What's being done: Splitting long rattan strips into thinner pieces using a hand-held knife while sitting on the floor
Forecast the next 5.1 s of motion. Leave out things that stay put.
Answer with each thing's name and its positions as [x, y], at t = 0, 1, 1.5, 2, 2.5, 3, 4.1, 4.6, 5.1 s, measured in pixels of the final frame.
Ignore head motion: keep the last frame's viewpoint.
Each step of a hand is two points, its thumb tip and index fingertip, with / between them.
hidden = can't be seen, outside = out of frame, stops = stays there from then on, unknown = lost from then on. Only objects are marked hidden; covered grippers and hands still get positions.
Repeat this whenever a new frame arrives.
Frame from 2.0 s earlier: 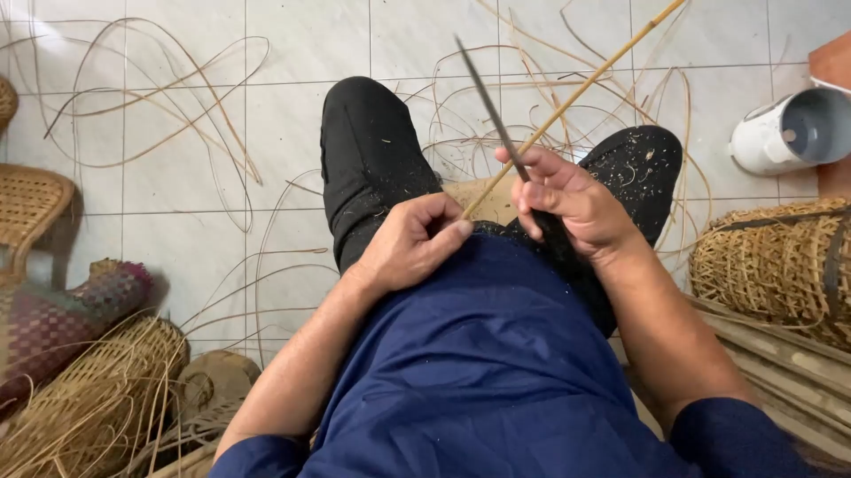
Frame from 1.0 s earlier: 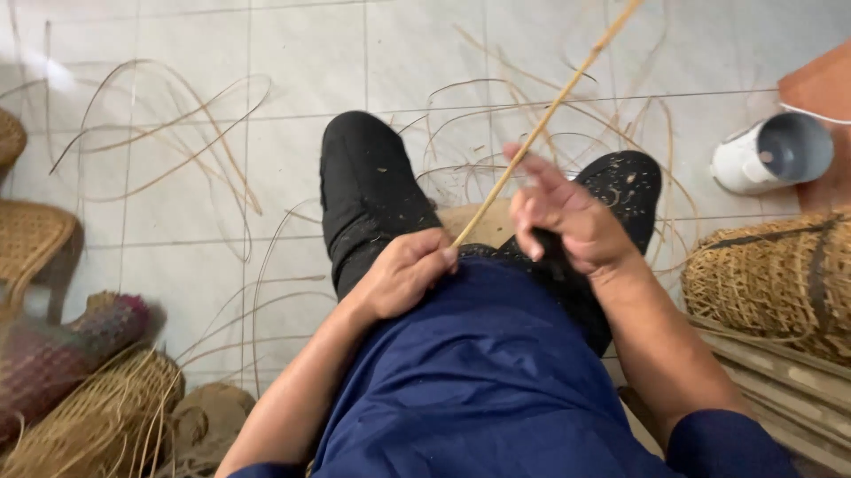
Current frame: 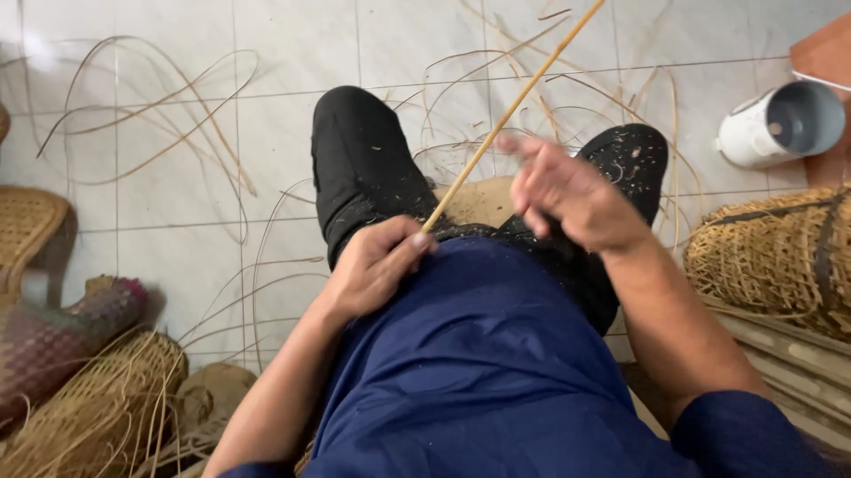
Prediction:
long knife with black handle: [545, 212] [457, 207] [500, 164] [458, 212] [518, 195] [481, 171] [489, 169] [451, 206] [532, 140]
long thin rattan strip: [513, 109] [534, 95] [509, 98] [527, 100] [519, 96] [516, 109] [528, 97] [571, 124] [566, 101]
left hand: [424, 239]/[426, 258] [432, 226]/[443, 246] [443, 225]/[436, 231] [441, 222]/[434, 229] [428, 228]/[431, 248] [412, 258]/[412, 251] [432, 228]/[441, 233] [433, 236]/[432, 233] [428, 228]/[425, 231]
right hand: [530, 175]/[518, 185] [494, 237]/[459, 188] [509, 178]/[477, 142] [483, 232]/[448, 192] [504, 180]/[471, 129] [490, 191]/[463, 152] [495, 188]/[462, 131] [481, 233]/[449, 191] [532, 152]/[510, 100]

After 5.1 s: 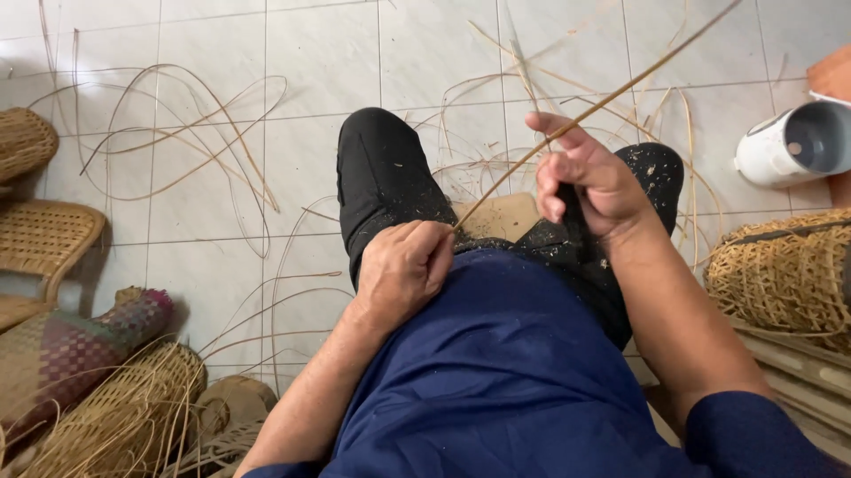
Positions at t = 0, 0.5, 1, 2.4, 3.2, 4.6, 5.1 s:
long knife with black handle: [552, 153] [481, 219] [509, 188] [470, 203] [461, 202] [464, 201] [466, 187]
long thin rattan strip: [585, 114] [564, 115] [549, 109] [576, 132] [538, 120] [530, 116] [539, 120]
left hand: [451, 235]/[447, 238] [450, 240]/[456, 243] [440, 241]/[450, 245] [458, 241]/[462, 206] [475, 220]/[478, 235] [470, 216]/[482, 218] [473, 208]/[466, 209]
right hand: [552, 163]/[530, 114] [497, 233]/[468, 196] [513, 203]/[487, 165] [488, 226]/[465, 188] [481, 234]/[467, 166] [485, 229]/[463, 168] [481, 220]/[462, 167]

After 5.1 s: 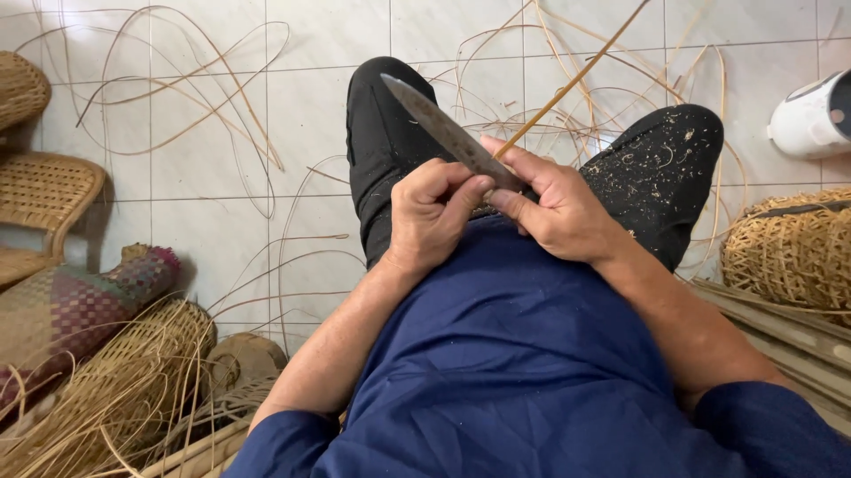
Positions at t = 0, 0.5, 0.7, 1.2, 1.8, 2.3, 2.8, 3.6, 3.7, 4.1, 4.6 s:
long knife with black handle: [481, 161] [476, 160] [471, 160] [482, 144] [471, 170] [464, 164] [496, 140] [472, 163] [467, 169] [469, 158] [550, 120]
long thin rattan strip: [565, 89] [566, 86] [561, 84] [586, 49] [590, 32] [574, 49] [583, 60] [554, 64] [580, 71] [561, 67] [557, 62]
left hand: [488, 183]/[481, 184] [483, 183]/[480, 186] [484, 179]/[489, 181] [484, 171]/[486, 157] [463, 161]/[479, 173] [476, 179]/[488, 192] [458, 170]/[467, 157] [470, 187]/[479, 189] [471, 185]/[481, 189] [478, 179]/[483, 185] [461, 175]/[475, 164]
right hand: [496, 196]/[478, 139] [494, 198]/[477, 135] [489, 199]/[473, 143] [492, 186]/[480, 150] [495, 205]/[487, 129] [490, 204]/[477, 123] [505, 176]/[484, 126] [493, 195]/[468, 138] [487, 203]/[465, 138] [484, 193]/[465, 136] [520, 163]/[528, 137]

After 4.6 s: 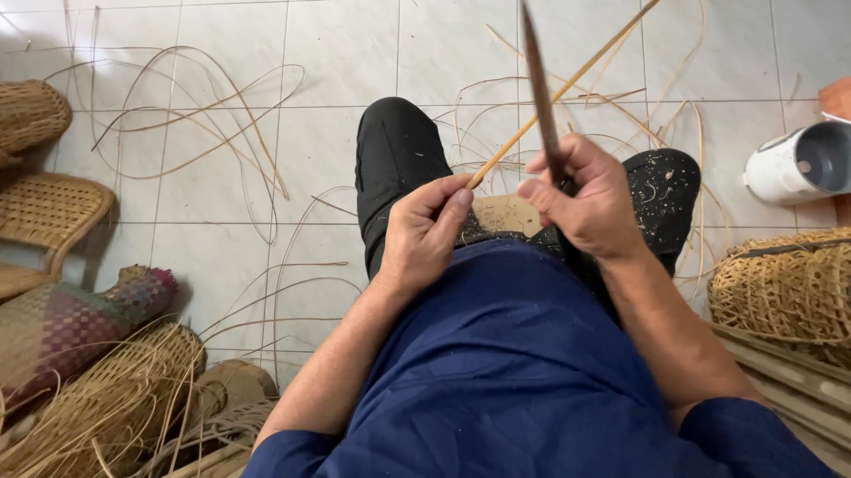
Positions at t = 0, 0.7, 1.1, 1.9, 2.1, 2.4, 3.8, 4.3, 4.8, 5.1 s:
long knife with black handle: [551, 146] [569, 202] [570, 200] [562, 202] [539, 235] [585, 142] [580, 132] [582, 135] [531, 186] [578, 149]
long thin rattan strip: [558, 94] [590, 108] [577, 98] [587, 115] [568, 130] [591, 105] [598, 117] [610, 112] [588, 111] [612, 100]
left hand: [467, 193]/[480, 183] [481, 208]/[484, 202] [477, 213]/[482, 218] [476, 214]/[473, 213] [484, 210]/[483, 207] [468, 215]/[467, 211] [469, 230]/[475, 228] [491, 220]/[490, 227] [493, 211]/[493, 205] [483, 211]/[480, 208]
right hand: [522, 185]/[530, 162] [552, 173]/[536, 188] [564, 168]/[530, 129] [554, 178]/[521, 131] [522, 218]/[487, 175] [579, 148]/[560, 90] [586, 146]/[557, 117] [583, 150]/[567, 92] [535, 200]/[505, 153] [588, 146]/[556, 104]

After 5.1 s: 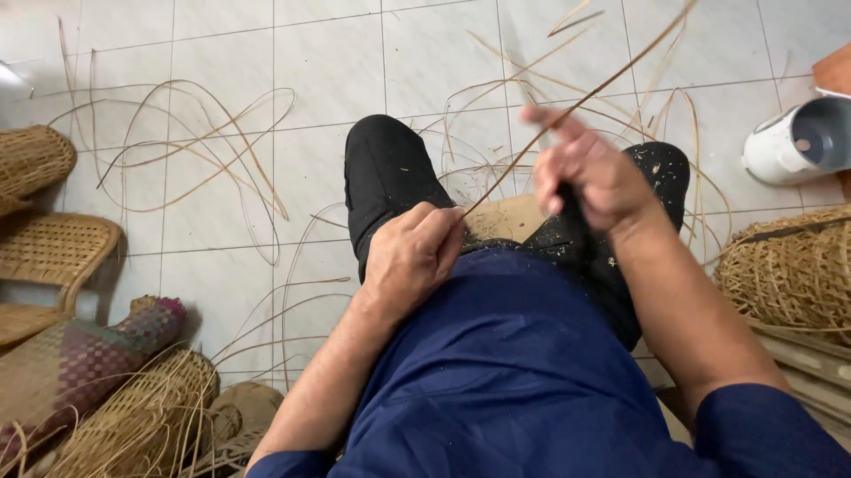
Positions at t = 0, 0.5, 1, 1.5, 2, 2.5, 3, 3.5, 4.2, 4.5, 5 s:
long knife with black handle: [553, 153] [493, 225] [496, 201] [535, 155] [467, 200] [457, 204] [456, 207] [460, 199] [458, 192] [455, 202] [456, 201]
long thin rattan strip: [578, 104] [567, 112] [552, 133] [557, 128] [543, 123] [523, 146] [525, 143] [529, 141] [537, 132] [539, 132] [545, 138]
left hand: [462, 223]/[460, 220] [461, 227]/[466, 224] [454, 247]/[459, 247] [432, 268]/[436, 269] [489, 216]/[494, 218] [482, 218]/[479, 228] [487, 219]/[490, 220] [480, 220]/[478, 223] [475, 217]/[469, 224] [485, 217]/[485, 223] [484, 221]/[482, 227]
right hand: [562, 149]/[528, 111] [496, 236]/[472, 192] [515, 223]/[488, 180] [541, 171]/[518, 136] [488, 225]/[465, 174] [480, 236]/[461, 177] [483, 239]/[457, 181] [487, 235]/[467, 177] [481, 230]/[469, 161] [482, 238]/[461, 171] [479, 238]/[459, 170]

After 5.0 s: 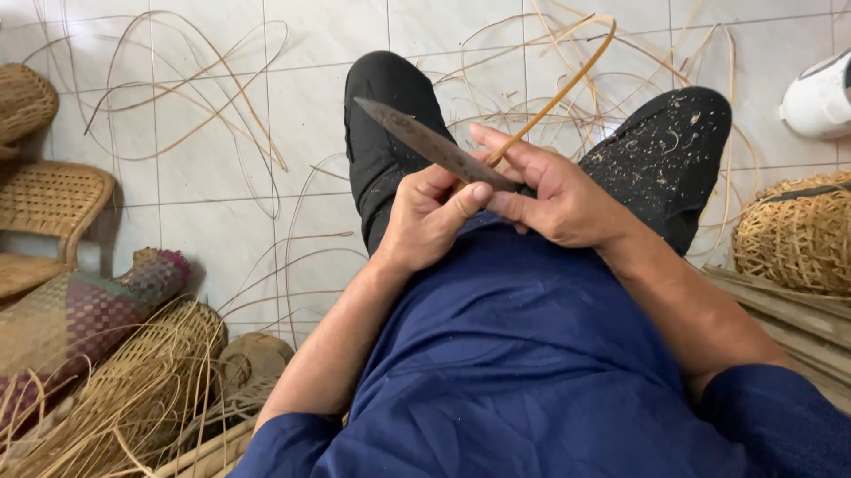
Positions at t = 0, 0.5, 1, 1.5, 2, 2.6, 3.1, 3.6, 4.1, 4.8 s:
long knife with black handle: [463, 163] [481, 154] [467, 157] [465, 151] [559, 105] [574, 96] [495, 176] [519, 155] [590, 148] [586, 127]
long thin rattan strip: [565, 90] [578, 85] [552, 79] [558, 81] [511, 86] [551, 89] [547, 101] [554, 99] [570, 107] [574, 86]
left hand: [493, 186]/[490, 193] [478, 182]/[484, 181] [482, 179]/[493, 185] [483, 179]/[481, 189] [451, 173]/[467, 167] [470, 184]/[487, 191] [475, 183]/[489, 190] [468, 195]/[481, 198] [465, 208]/[475, 211] [456, 190]/[459, 185]
right hand: [486, 205]/[467, 128] [503, 191]/[482, 120] [486, 194]/[468, 126] [492, 192]/[476, 123] [573, 140]/[539, 103] [578, 120]/[550, 70] [510, 194]/[482, 145] [530, 175]/[506, 133] [590, 119]/[555, 77] [586, 113]/[554, 56]

